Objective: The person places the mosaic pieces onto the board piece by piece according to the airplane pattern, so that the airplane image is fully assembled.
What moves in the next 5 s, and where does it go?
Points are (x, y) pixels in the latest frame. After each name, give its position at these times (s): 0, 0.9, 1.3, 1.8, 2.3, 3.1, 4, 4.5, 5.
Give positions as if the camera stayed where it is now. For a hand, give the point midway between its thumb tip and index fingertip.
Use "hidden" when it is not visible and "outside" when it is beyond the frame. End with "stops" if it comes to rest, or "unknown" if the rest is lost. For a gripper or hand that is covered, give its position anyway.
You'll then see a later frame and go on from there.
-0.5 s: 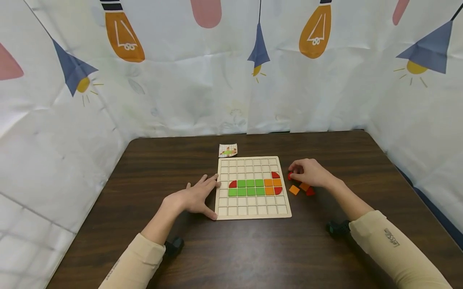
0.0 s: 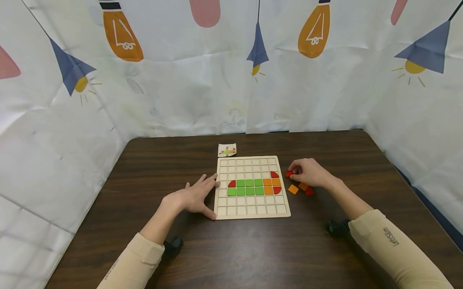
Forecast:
red quarter-circle mosaic piece: (289, 174) (278, 170) (270, 171) (259, 174) (247, 179) (227, 189) (222, 193) stops
right hand: (285, 176) (273, 173) (264, 173) (253, 177) (240, 182) (221, 192) (216, 194) (231, 190) (250, 188)

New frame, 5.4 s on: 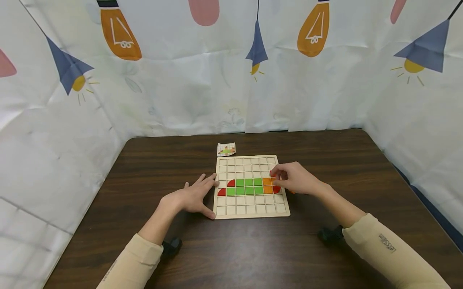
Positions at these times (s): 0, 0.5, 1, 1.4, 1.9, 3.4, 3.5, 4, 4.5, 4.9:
orange square mosaic piece: (293, 189) (293, 189) (293, 189) (293, 189) (291, 187) (261, 173) (260, 173) (252, 174) (248, 174) (248, 173)
right hand: (266, 182) (284, 183) (288, 188) (288, 189) (287, 189) (257, 176) (255, 176) (246, 175) (242, 176) (242, 176)

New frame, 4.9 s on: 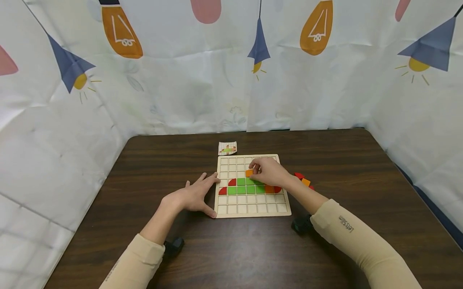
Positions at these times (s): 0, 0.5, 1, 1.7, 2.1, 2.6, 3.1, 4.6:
red quarter-circle mosaic piece: (299, 176) hidden hidden (298, 174) (297, 173) (295, 171) (294, 171) (266, 166)
right hand: (243, 175) (254, 173) (276, 169) (292, 177) (291, 177) (289, 172) (290, 173) (261, 168)

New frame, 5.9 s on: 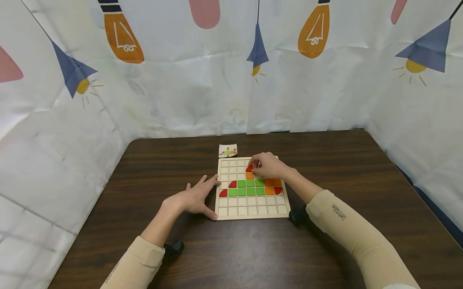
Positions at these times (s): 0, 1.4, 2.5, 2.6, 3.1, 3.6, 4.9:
orange square mosaic piece: (305, 185) (305, 185) (304, 184) (305, 184) (303, 180) (302, 178) (276, 183)
right hand: (243, 170) (268, 172) (300, 185) (300, 186) (301, 183) (299, 182) (272, 186)

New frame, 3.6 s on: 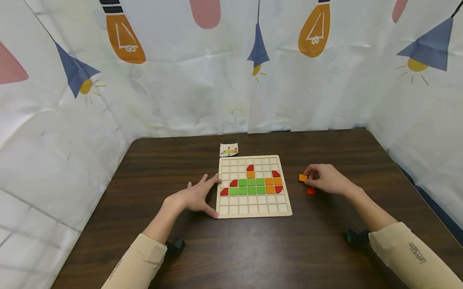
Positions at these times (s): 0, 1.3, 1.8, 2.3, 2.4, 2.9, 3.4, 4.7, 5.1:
orange square mosaic piece: (302, 177) (276, 182) (263, 189) (254, 197) stops
right hand: (300, 181) (272, 185) (259, 192) (250, 200) (249, 201) (247, 203) (260, 194) (304, 192) (304, 191)

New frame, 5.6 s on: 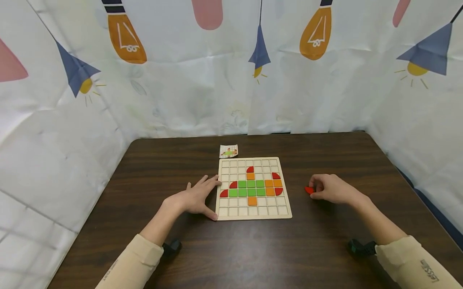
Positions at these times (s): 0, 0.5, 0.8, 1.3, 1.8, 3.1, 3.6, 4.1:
red quarter-circle mosaic piece: (309, 190) (308, 189) (308, 188) (297, 185) (284, 188) (257, 209) (254, 210) (253, 211)
right hand: (306, 194) (305, 193) (304, 192) (294, 188) (281, 192) (253, 213) (250, 215) (249, 217)

